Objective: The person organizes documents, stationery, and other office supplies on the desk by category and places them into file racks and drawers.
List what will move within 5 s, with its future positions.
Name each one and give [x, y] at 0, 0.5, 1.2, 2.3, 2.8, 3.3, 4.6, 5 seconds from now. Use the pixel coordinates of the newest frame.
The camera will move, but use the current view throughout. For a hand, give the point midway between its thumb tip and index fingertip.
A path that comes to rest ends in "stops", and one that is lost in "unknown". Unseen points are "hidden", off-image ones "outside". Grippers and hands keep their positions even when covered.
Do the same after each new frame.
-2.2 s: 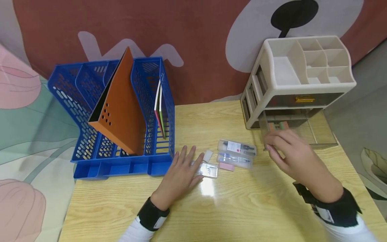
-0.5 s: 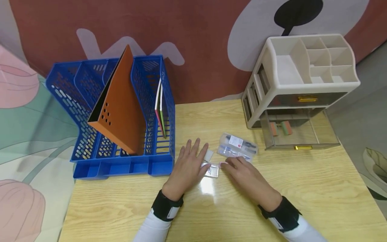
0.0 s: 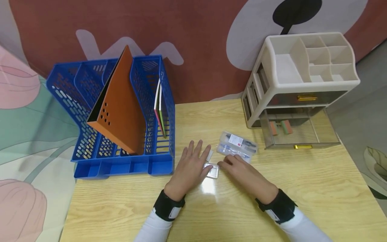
left hand: [213, 156] [213, 158] [209, 162] [201, 168] [199, 169] [199, 169] [198, 163] [198, 160]
right hand: [226, 168] [230, 168] [260, 155] [298, 124] [297, 126] [295, 125] [247, 138] [223, 153]

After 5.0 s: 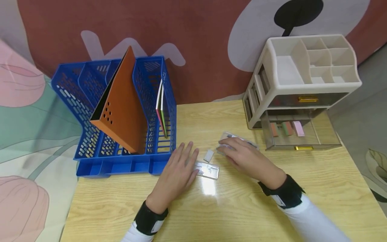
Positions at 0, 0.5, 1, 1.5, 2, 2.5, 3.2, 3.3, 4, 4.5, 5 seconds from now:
white eraser: [209, 156] hidden hidden hidden hidden hidden [260, 130] [267, 128] [305, 122] stops
left hand: [199, 160] [201, 157] [202, 156] [201, 156] [200, 156] [204, 160] [204, 165] [204, 166] [200, 169] stops
right hand: [224, 153] [209, 161] [208, 159] [209, 157] [214, 151] [225, 147] [262, 130] [268, 127] [305, 122] stops

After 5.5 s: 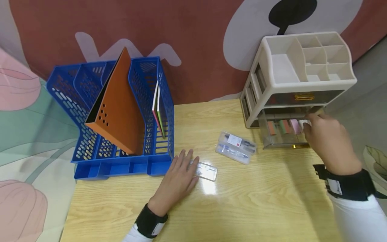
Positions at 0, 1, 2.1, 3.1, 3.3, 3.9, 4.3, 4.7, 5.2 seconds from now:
translucent drawer with gold handle: [294, 129] [294, 129] [299, 125] [290, 113] stops
left hand: [199, 168] [203, 162] [209, 164] [205, 168] unknown
right hand: [310, 123] [321, 143] [312, 139] [301, 113] [300, 111] [300, 116] [288, 122] [285, 119] [289, 127]

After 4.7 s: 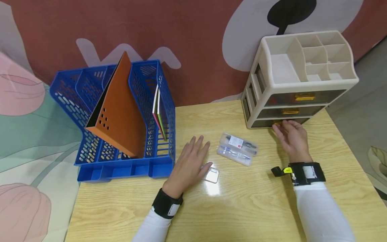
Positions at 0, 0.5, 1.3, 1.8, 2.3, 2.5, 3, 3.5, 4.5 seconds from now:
clear flat plastic case: [212, 175] [212, 175] [212, 175] [212, 175] [212, 175] [212, 175] [207, 173] [207, 171] [218, 159]
translucent drawer with gold handle: [277, 122] [282, 125] [287, 133] [289, 135] stops
left hand: [211, 153] [211, 150] [207, 151] [206, 151] [206, 154] [205, 157] [204, 167] [199, 166] [210, 158]
right hand: [287, 120] [291, 128] [296, 143] [298, 147] [300, 150] [301, 152] [299, 152] [275, 154] [233, 155]

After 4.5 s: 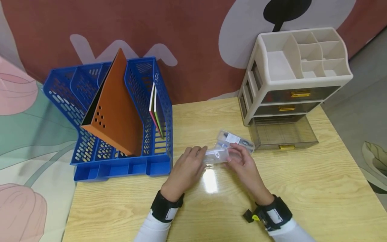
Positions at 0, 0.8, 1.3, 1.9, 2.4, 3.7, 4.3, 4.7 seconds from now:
clear flat plastic case: [215, 156] [221, 159] [223, 155] [250, 143] [271, 135] [263, 129] stops
left hand: [207, 156] [215, 158] [211, 153] [204, 158] [202, 166] [199, 171] stops
right hand: [231, 152] [219, 165] [229, 162] [257, 153] [278, 144] [267, 129] stops

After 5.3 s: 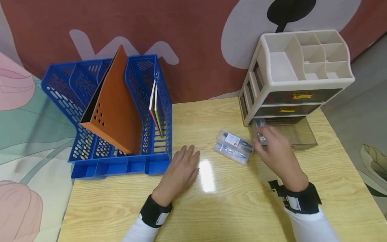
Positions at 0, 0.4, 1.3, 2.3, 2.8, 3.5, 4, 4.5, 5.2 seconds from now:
clear plastic compass case: [230, 153] [230, 153] [226, 151] [227, 154] [241, 149] [275, 136] [285, 132] [281, 128] [275, 130]
left hand: [200, 160] [203, 157] [205, 154] [203, 154] [201, 155] [197, 161] [195, 166] stops
right hand: [258, 137] [240, 151] [233, 158] [231, 159] [243, 158] [278, 146] [288, 139] [282, 130] [279, 132]

